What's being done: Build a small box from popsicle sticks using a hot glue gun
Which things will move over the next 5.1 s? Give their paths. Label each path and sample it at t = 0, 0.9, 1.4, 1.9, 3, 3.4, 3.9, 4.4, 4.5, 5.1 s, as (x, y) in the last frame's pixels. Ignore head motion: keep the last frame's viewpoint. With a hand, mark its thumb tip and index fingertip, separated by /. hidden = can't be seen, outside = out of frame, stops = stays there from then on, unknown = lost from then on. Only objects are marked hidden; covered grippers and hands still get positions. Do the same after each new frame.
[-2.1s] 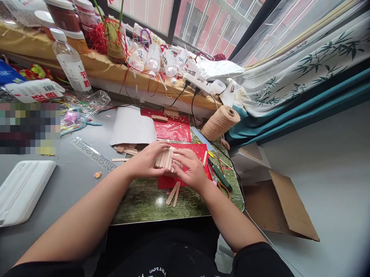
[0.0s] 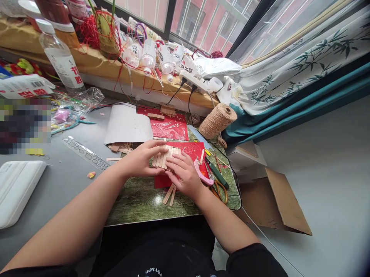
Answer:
wooden popsicle stick: (168, 194) (168, 194) (168, 194) (168, 194) (168, 193) (168, 193) (181, 184) (171, 158) stops
left hand: (163, 170)/(169, 151) (164, 172)/(171, 152) (164, 170)/(168, 141) (164, 171)/(168, 141) (166, 171)/(172, 143) (166, 170)/(170, 142) (167, 170)/(171, 143) (165, 170)/(169, 143) (165, 170)/(169, 144) (166, 171)/(172, 154)
right hand: (169, 172)/(163, 165) (184, 175)/(182, 168) (198, 175)/(198, 177) (225, 158)/(223, 156) (166, 204)/(175, 184) (164, 204)/(173, 184) (177, 196)/(186, 170) (169, 172)/(168, 145) (169, 172)/(167, 147) (169, 172)/(167, 149)

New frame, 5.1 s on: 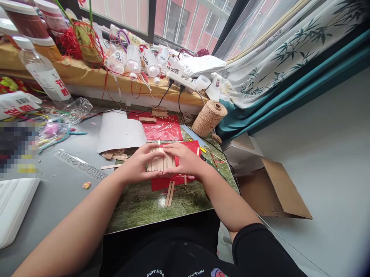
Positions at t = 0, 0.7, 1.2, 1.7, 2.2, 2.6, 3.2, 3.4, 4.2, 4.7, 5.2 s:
pink hot glue gun: (200, 172) (200, 172) (200, 172) (200, 172) (200, 172) (200, 172) (198, 170) (201, 170) (204, 152) (193, 153) (190, 152)
left hand: (160, 173)/(165, 156) (160, 173)/(166, 156) (160, 173)/(164, 156) (160, 173)/(164, 157) (159, 171)/(165, 156) (159, 171)/(164, 156) (160, 171)/(163, 152) (160, 171)/(164, 151) (160, 171)/(170, 160) (162, 172)/(168, 167) (163, 172)/(168, 171)
right hand: (164, 174)/(159, 152) (164, 173)/(160, 151) (164, 174)/(160, 151) (203, 163)/(202, 155) (210, 171)/(209, 164) (216, 172)/(213, 166) (201, 178)/(194, 164) (202, 179)/(199, 164) (194, 158)/(192, 158) (186, 159)/(184, 159) (183, 157)/(183, 161)

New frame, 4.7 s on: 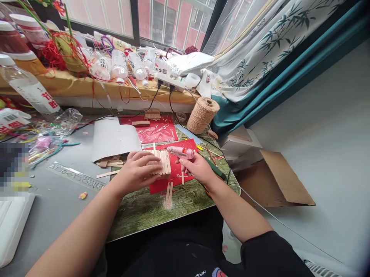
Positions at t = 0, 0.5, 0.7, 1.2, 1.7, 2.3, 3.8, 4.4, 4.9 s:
pink hot glue gun: (182, 153) (179, 153) (179, 150) (178, 151) (179, 152) (176, 152) (181, 160) (177, 154) (180, 161)
left hand: (157, 175)/(162, 170) (158, 175)/(162, 173) (159, 176)/(165, 171) (159, 177)/(166, 176) (155, 173)/(161, 172) (150, 160)/(145, 147) (154, 167)/(149, 149) stops
right hand: (179, 159)/(178, 159) (176, 158)/(177, 162) (176, 156)/(177, 160) (175, 157)/(176, 160) (175, 158)/(177, 161) (170, 159)/(163, 153) (178, 170)/(167, 164) (173, 163)/(168, 162) (177, 170)/(166, 165)

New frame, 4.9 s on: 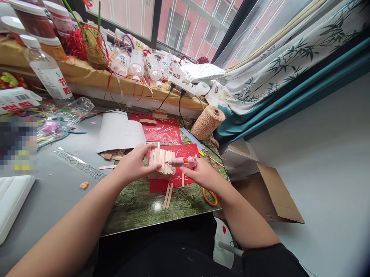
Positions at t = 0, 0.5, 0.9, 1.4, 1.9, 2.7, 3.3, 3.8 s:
pink hot glue gun: (184, 162) (186, 169) (184, 170) (184, 164) (185, 157) (200, 157) (200, 164) hidden
wooden popsicle stick: hidden hidden hidden hidden hidden hidden (145, 142) (158, 148)
left hand: (160, 165)/(156, 147) (160, 165)/(156, 147) (160, 165)/(155, 147) (160, 165)/(156, 147) (159, 165)/(156, 147) (136, 147)/(140, 141) (149, 153)/(153, 152) (151, 159)/(159, 156)
right hand: (183, 171)/(172, 164) (185, 178)/(174, 173) (185, 179)/(173, 173) (183, 173)/(172, 168) (182, 165)/(175, 159) (196, 162)/(193, 165) (197, 167)/(196, 167) unknown

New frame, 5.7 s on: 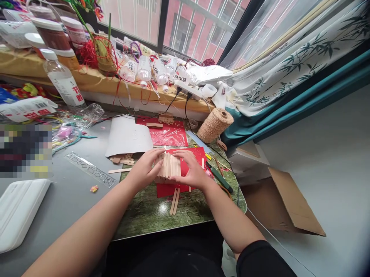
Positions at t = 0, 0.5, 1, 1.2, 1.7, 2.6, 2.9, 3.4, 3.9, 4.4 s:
left hand: (161, 162)/(166, 151) (162, 163)/(165, 152) (162, 163)/(165, 152) (162, 163)/(165, 152) (162, 164)/(165, 153) (163, 163)/(165, 152) (164, 164)/(165, 152) (164, 164)/(165, 153) (164, 165)/(165, 153) (166, 169)/(167, 156)
right hand: (170, 180)/(171, 156) (167, 180)/(166, 156) (169, 180)/(167, 162) (169, 178)/(166, 168) (168, 177)/(165, 165) (168, 180)/(168, 154) (169, 182)/(166, 156) (168, 183)/(165, 157) (168, 183)/(166, 161) (168, 181)/(165, 161)

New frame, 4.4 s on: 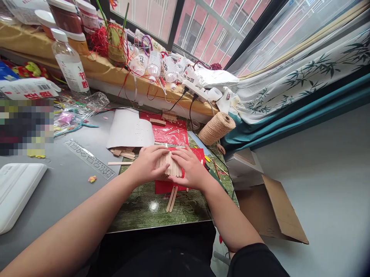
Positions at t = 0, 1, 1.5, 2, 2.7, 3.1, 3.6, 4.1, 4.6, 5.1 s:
popsicle stick box: (170, 166) (170, 166) (171, 165) (171, 166) (170, 166) (170, 167) (177, 171) (181, 168) (172, 160) (171, 163)
left hand: (168, 165)/(170, 153) (171, 177)/(174, 154) (171, 177)/(174, 154) (170, 177)/(174, 155) (170, 177)/(173, 157) (169, 176)/(172, 157) (171, 184)/(182, 165) (167, 181)/(180, 175) (168, 171)/(172, 153) (166, 172)/(172, 152)
right hand: (169, 178)/(168, 157) (177, 175)/(175, 169) (178, 175)/(177, 173) (177, 177)/(175, 171) (171, 176)/(170, 158) (170, 177)/(170, 155) (175, 189)/(187, 153) (180, 184)/(194, 159) (182, 193)/(183, 180) (199, 183)/(210, 172)

